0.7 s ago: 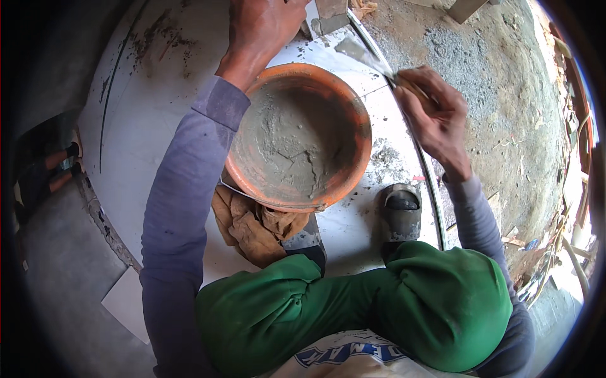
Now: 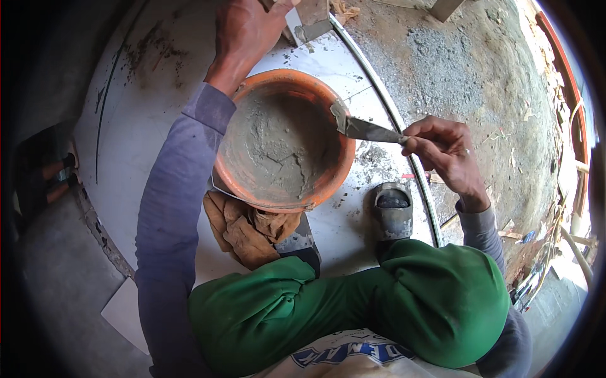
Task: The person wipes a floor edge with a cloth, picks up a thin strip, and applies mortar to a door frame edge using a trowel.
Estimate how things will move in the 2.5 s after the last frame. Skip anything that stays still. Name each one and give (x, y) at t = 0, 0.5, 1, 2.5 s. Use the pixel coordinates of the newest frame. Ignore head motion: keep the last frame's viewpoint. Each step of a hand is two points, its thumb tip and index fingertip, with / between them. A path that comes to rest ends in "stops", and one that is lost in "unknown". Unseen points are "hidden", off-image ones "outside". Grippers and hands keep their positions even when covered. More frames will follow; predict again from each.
small metal trowel: (381, 134) (343, 61) (329, 40) (328, 42)
right hand: (419, 135)/(412, 133) (353, 82)/(354, 76) (336, 66)/(337, 58) (334, 61)/(342, 63)

